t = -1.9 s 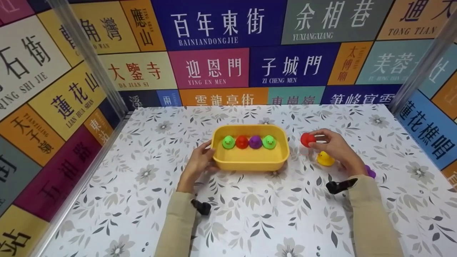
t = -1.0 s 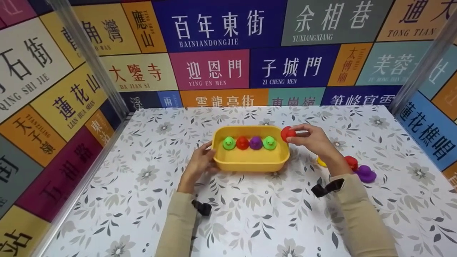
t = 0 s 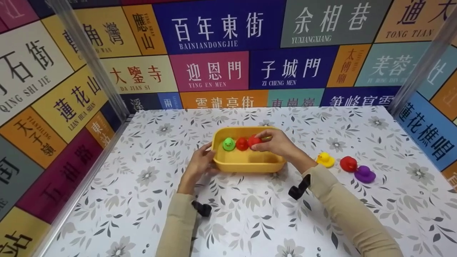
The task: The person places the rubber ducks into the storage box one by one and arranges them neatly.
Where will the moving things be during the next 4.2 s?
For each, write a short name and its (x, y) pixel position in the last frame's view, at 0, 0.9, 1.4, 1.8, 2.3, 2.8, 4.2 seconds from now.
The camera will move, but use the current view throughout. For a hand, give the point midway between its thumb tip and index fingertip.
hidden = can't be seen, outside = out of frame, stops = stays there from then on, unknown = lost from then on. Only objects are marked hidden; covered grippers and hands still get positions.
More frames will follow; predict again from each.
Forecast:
red rubber duck: (254, 143) (234, 154) (229, 155) stops
right hand: (258, 140) (236, 150) (231, 151) (230, 152) (239, 143) (271, 134) (328, 143)

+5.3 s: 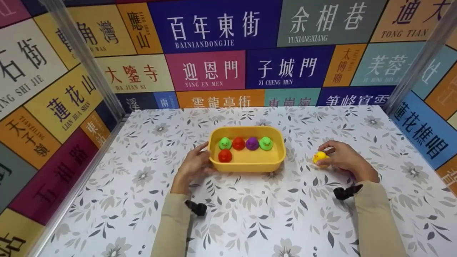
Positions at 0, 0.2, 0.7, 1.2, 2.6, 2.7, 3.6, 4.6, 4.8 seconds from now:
yellow rubber duck: (321, 159) (319, 157) (311, 149) (309, 143) (263, 143) (260, 144) (246, 150) (239, 155) (238, 156)
right hand: (321, 154) (320, 151) (311, 143) (311, 137) (267, 140) (265, 140) (250, 148) (242, 152) (243, 152)

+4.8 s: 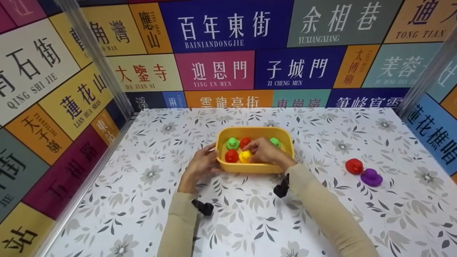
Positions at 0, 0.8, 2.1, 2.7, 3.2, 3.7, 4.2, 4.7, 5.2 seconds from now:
red rubber duck: (354, 166) (354, 166) (354, 166) (354, 166) (353, 164) (344, 154) (325, 144) (302, 139) (286, 138)
right hand: (250, 153) (279, 143) (364, 151) (359, 160) (357, 158) (347, 149) (327, 138) (304, 134) (288, 135)

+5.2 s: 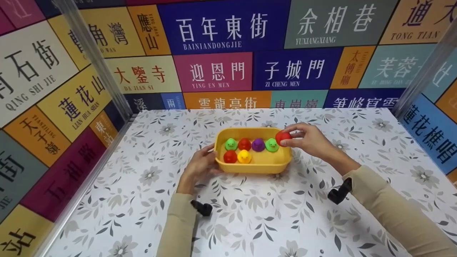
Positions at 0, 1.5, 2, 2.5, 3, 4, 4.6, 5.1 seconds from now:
red rubber duck: (283, 138) (259, 153) (258, 156) stops
right hand: (285, 135) (261, 148) (260, 151) (264, 148) (293, 141) (351, 149) (373, 158) (372, 165)

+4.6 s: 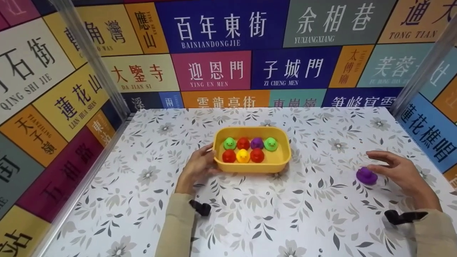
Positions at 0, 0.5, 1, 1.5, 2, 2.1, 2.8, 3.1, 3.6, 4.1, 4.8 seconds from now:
purple rubber duck: (367, 176) (367, 176) (366, 175) (367, 175) (367, 174) (366, 173) (356, 161) (346, 162) (329, 165) (309, 165) (290, 148)
right hand: (372, 157) (370, 163) (366, 167) (366, 171) (364, 166) (364, 165) (354, 154) (346, 155) (329, 160) (311, 160) (294, 144)

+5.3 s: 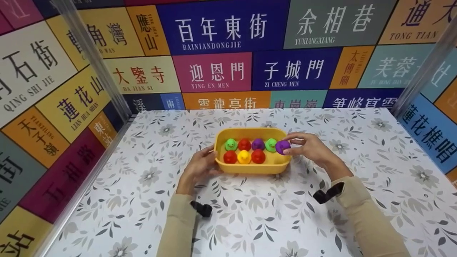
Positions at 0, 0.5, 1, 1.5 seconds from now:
purple rubber duck: (283, 147) (278, 151) (276, 155) (275, 156)
right hand: (287, 143) (282, 145) (279, 148) (278, 149)

